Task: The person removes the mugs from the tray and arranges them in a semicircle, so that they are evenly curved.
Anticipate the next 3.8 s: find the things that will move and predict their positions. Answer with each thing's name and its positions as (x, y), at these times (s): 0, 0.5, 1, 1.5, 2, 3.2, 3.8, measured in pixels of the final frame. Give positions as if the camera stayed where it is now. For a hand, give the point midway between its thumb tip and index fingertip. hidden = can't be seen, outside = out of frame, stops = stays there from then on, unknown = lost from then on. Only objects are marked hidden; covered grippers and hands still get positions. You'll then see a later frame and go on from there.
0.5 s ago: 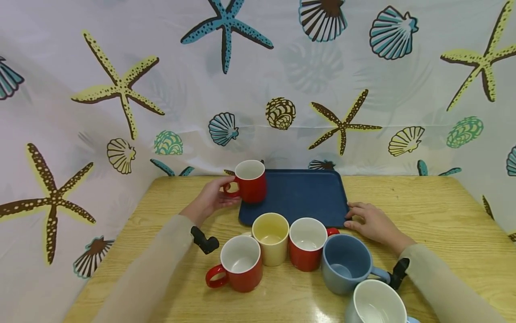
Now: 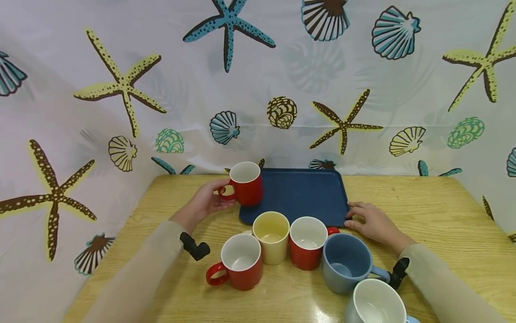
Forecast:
red mug with white interior: (247, 184) (239, 186) (233, 190) (226, 196) (220, 205) (201, 231) (188, 250)
left hand: (217, 183) (210, 186) (204, 190) (196, 198) (189, 207) (170, 236) (158, 256)

